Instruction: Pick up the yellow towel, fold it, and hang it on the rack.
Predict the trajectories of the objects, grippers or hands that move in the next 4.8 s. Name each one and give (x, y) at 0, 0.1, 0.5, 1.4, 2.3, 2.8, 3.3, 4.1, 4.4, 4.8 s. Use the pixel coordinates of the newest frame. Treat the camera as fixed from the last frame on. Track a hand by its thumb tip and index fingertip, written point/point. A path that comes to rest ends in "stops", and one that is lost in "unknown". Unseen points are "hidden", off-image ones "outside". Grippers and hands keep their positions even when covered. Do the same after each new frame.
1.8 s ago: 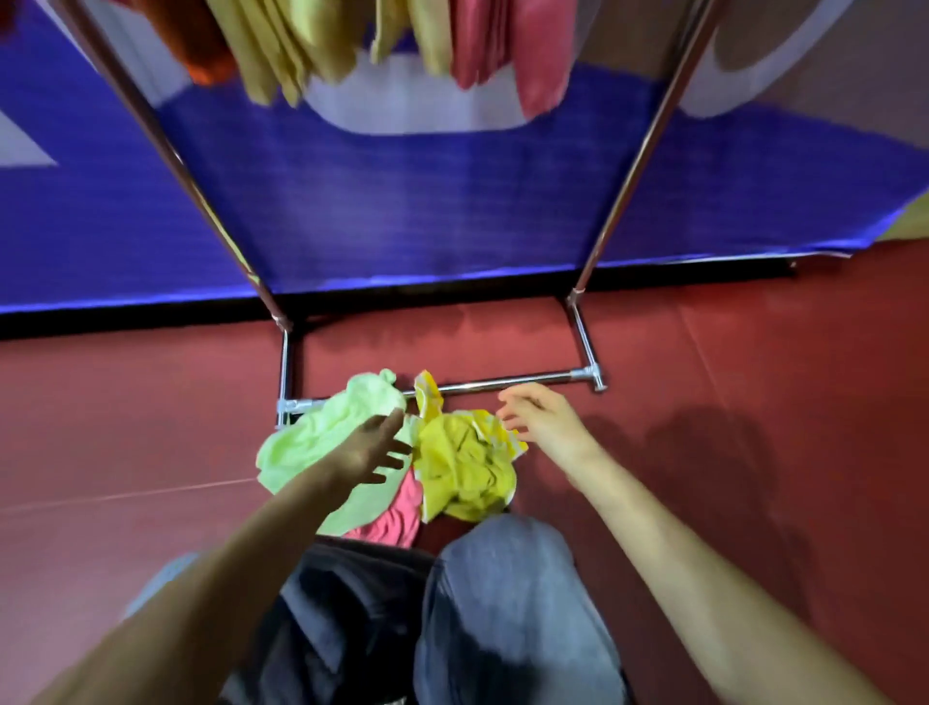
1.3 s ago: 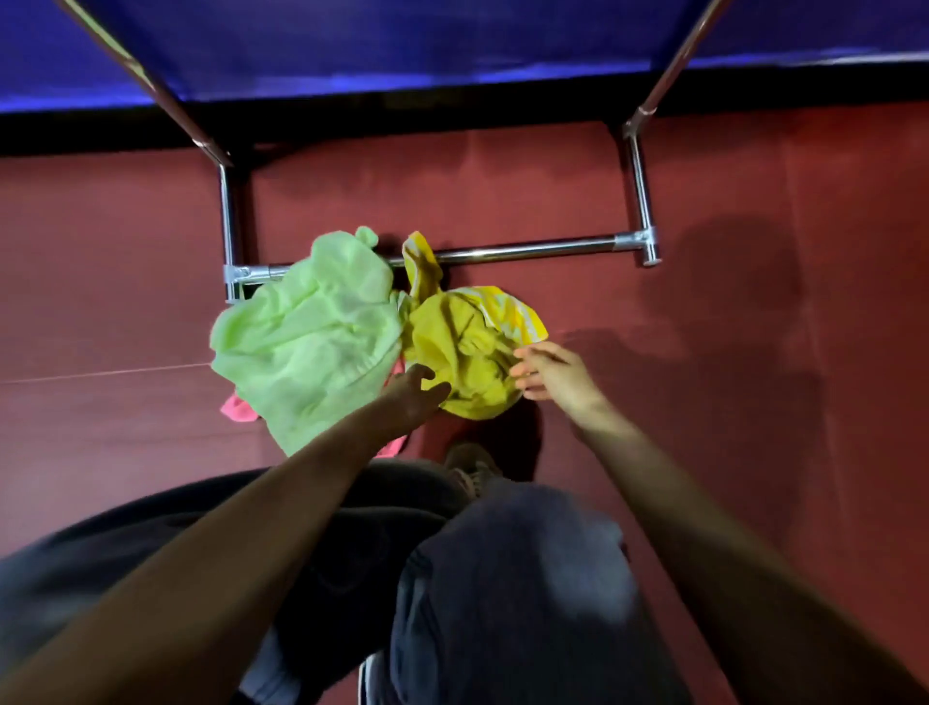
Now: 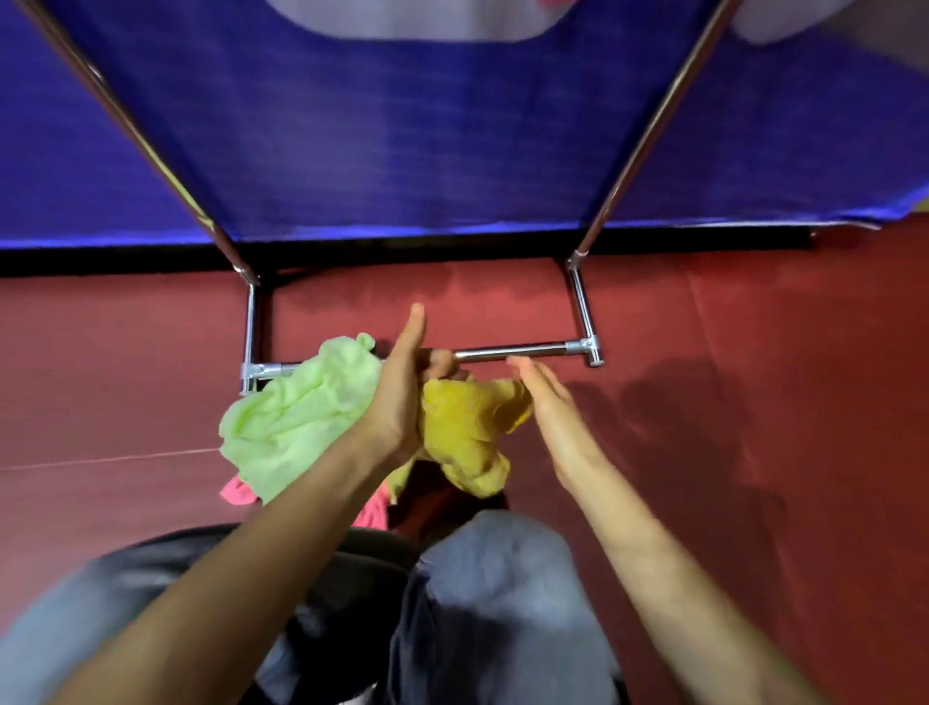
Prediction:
yellow lemon-patterned towel: (464, 429) (468, 440) (448, 663) hidden hidden hidden hidden hidden hidden hidden
left hand: (422, 301)/(425, 388) (409, 285)/(407, 401) (208, 573)/outside unknown
right hand: (518, 361)/(502, 359) (519, 340)/(499, 353) (453, 424)/(408, 486) unknown

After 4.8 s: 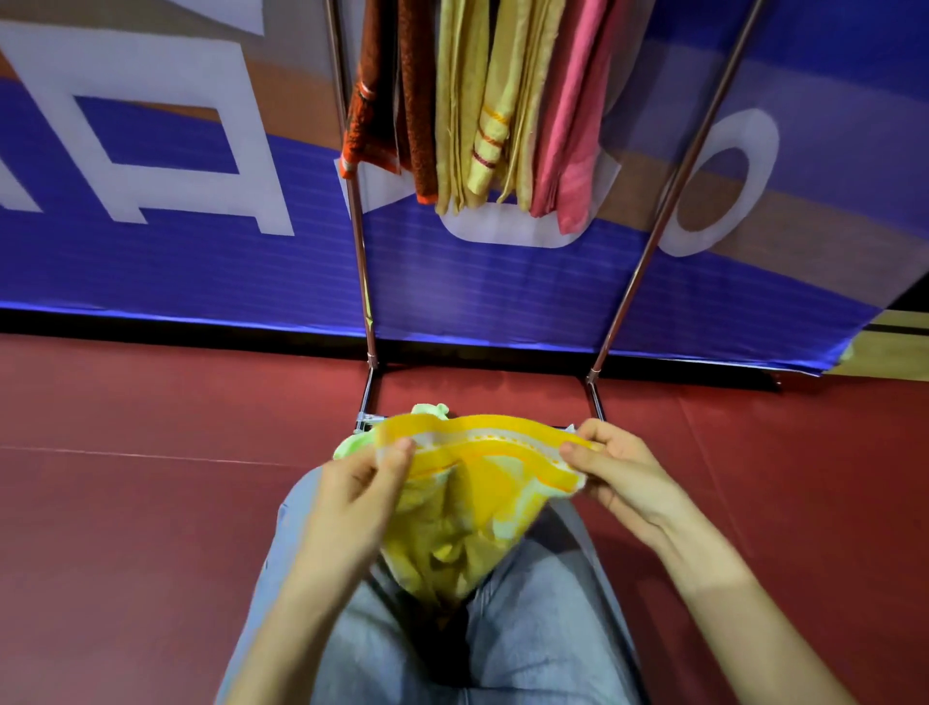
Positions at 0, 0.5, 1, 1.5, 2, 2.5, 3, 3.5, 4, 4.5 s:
yellow lemon-patterned towel: (462, 501) (459, 493) (445, 521) (460, 502) (479, 485) (494, 357) (480, 297) (492, 361) (456, 465) (469, 454)
left hand: (410, 436)/(397, 489) (454, 444)/(470, 483) (441, 439)/(461, 440) (444, 422)/(472, 450) (438, 386)/(409, 441) (445, 178)/(433, 210) (407, 108)/(396, 157) (418, 188)/(417, 224) (481, 318)/(490, 320) (492, 319)/(500, 289)
right hand: (551, 448)/(576, 451) (518, 396)/(460, 430) (550, 399)/(431, 439) (536, 424)/(488, 449) (555, 430)/(559, 443) (574, 247)/(585, 245) (595, 168)/(592, 158) (586, 209)/(600, 216) (483, 318)/(490, 328) (487, 297)/(479, 311)

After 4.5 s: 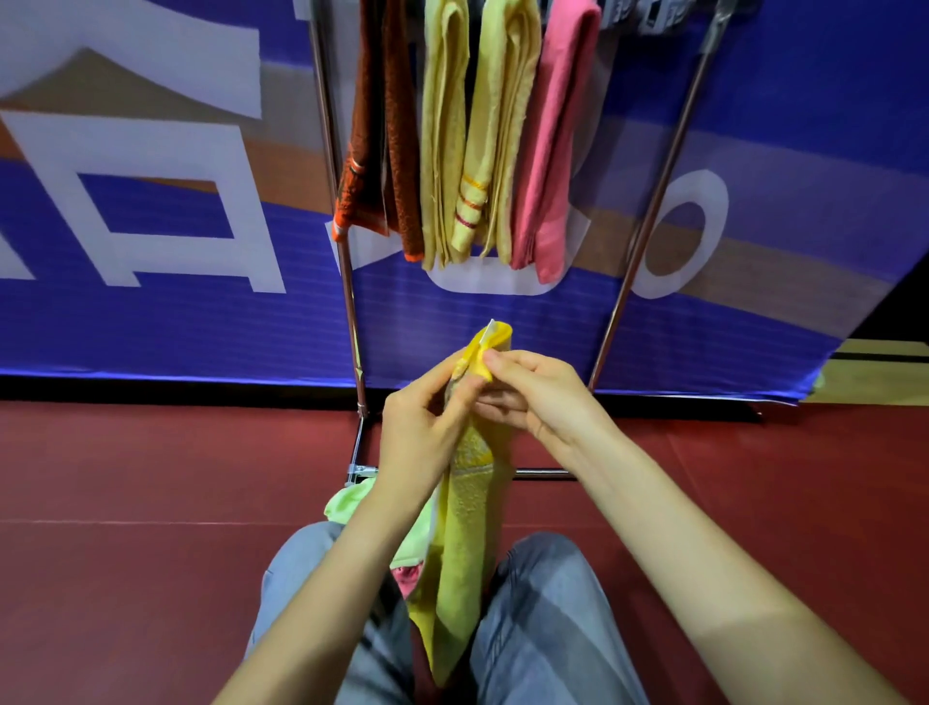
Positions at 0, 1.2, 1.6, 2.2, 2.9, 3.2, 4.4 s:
yellow lemon-patterned towel: (467, 501) (468, 485) (460, 452) (408, 414) (518, 479) (514, 477) (639, 246)
left hand: (483, 372)/(489, 344) (527, 359)/(493, 362) (498, 253)/(456, 289) (287, 204)/(261, 244) (557, 310)/(558, 336) (560, 273)/(550, 294) (678, 80)/(709, 97)
right hand: (478, 351)/(470, 365) (490, 366)/(481, 373) (485, 419)/(475, 402) (480, 460)/(470, 462) (570, 374)/(519, 370) (586, 414)/(519, 374) (695, 151)/(640, 165)

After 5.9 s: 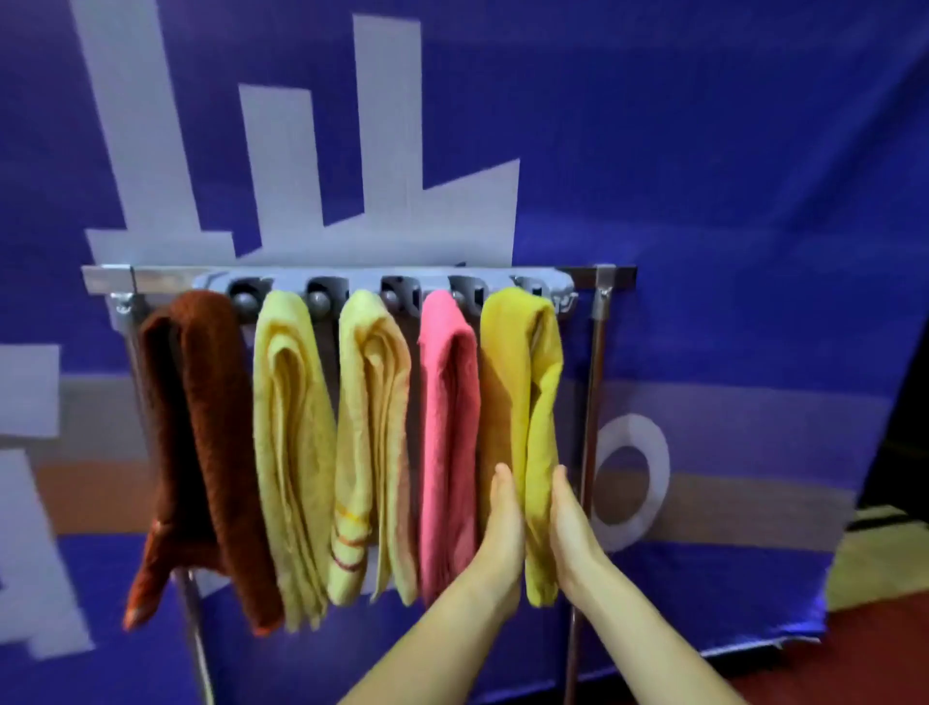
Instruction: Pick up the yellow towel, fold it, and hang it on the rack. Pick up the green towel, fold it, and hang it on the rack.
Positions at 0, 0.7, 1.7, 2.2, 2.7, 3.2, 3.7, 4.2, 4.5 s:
yellow lemon-patterned towel: (523, 429) outside stops
left hand: (507, 460)/(531, 469) outside outside outside outside outside outside outside outside
right hand: (550, 462)/(503, 470) outside outside outside outside outside outside unknown

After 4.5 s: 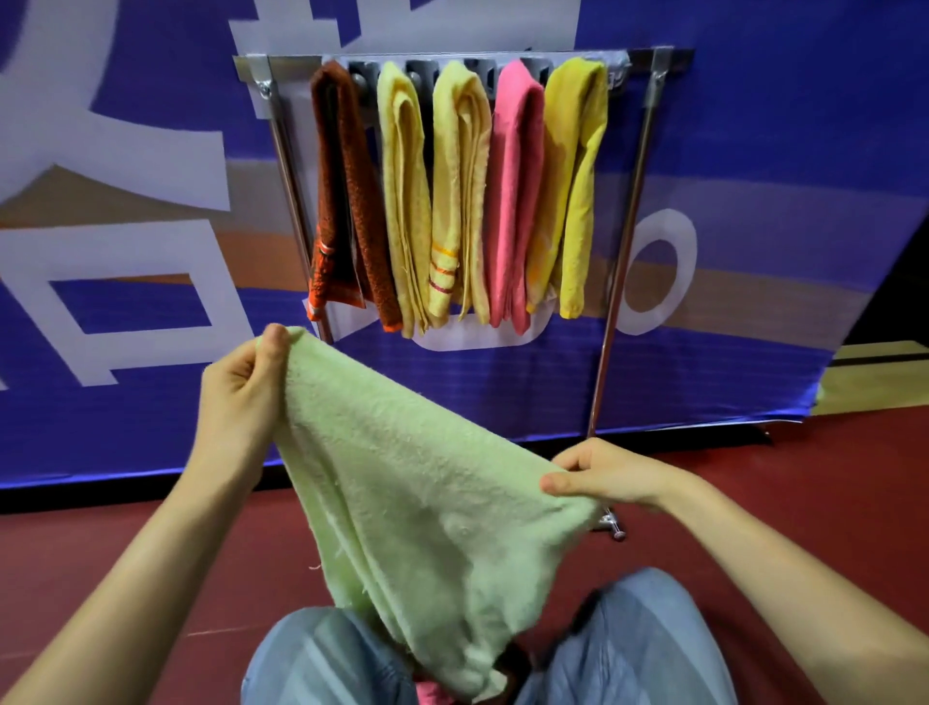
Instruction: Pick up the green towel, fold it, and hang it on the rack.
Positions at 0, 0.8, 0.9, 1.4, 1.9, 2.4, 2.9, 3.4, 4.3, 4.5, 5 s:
light green towel: (428, 509) (481, 560) (480, 569) (475, 576) (457, 567) (463, 536) (494, 593) (473, 506) (514, 557) (510, 591) (491, 636)
left hand: (279, 317)/(315, 339) (470, 455)/(478, 493) (472, 459)/(491, 462) (486, 484)/(489, 456) (433, 450)/(423, 492) (397, 425)/(407, 469) (388, 464)/(401, 512) (367, 346)/(390, 392) (446, 435)/(465, 461) (483, 489)/(505, 481) (475, 552)/(483, 541)
right hand: (526, 486)/(559, 497) (486, 423)/(486, 425) (487, 422)/(484, 424) (487, 433)/(483, 433) (480, 499)/(491, 508) (540, 427)/(543, 444) (540, 464)/(571, 486) (564, 378)/(580, 379) (553, 430)/(561, 413) (504, 494)/(511, 460) (509, 541)/(492, 505)

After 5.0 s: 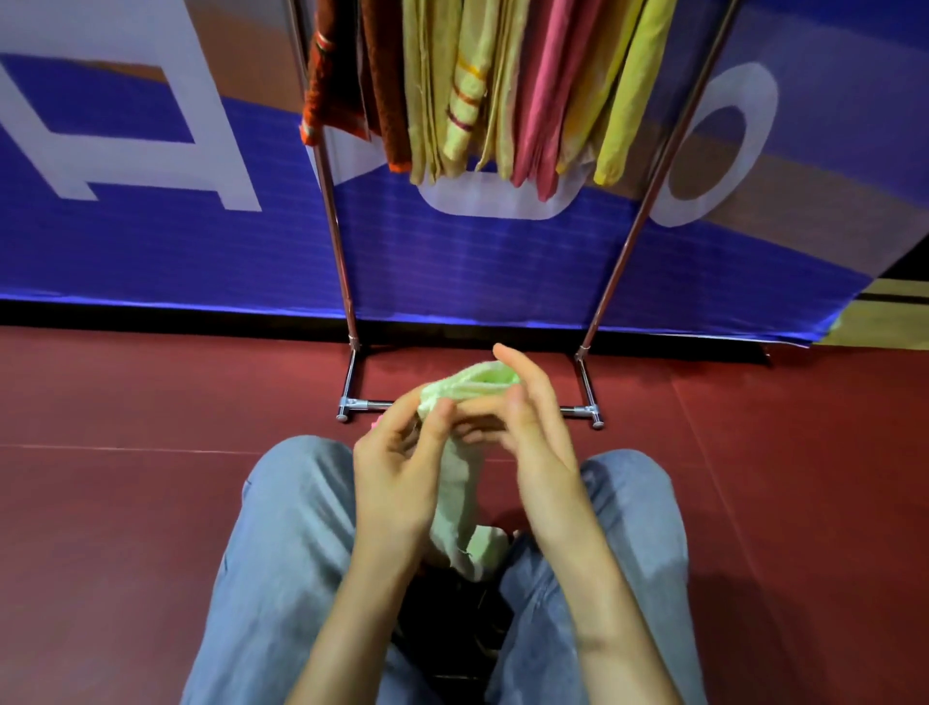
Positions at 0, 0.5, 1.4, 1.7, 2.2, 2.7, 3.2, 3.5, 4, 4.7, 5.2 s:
light green towel: (464, 465) (464, 469) (419, 466) (398, 377) (362, 385) (468, 458) (450, 413) (475, 389) (618, 330) (832, 147) (812, 44)
left hand: (459, 395)/(469, 385) (427, 386)/(444, 404) (459, 376)/(431, 398) (411, 194)/(390, 235) (252, 173)/(249, 209) (427, 313)/(446, 332) (510, 195)/(505, 235) (482, 219)/(515, 248) (627, 108)/(656, 150) outside/(774, 85) outside
right hand: (497, 387)/(484, 350) (487, 392)/(498, 431) (434, 415)/(434, 419) (439, 473)/(435, 461) (455, 473)/(446, 480) (447, 355)/(443, 376) (503, 359)/(469, 372) (528, 288)/(481, 299) (654, 185)/(622, 193) (917, 40)/(818, 129) outside

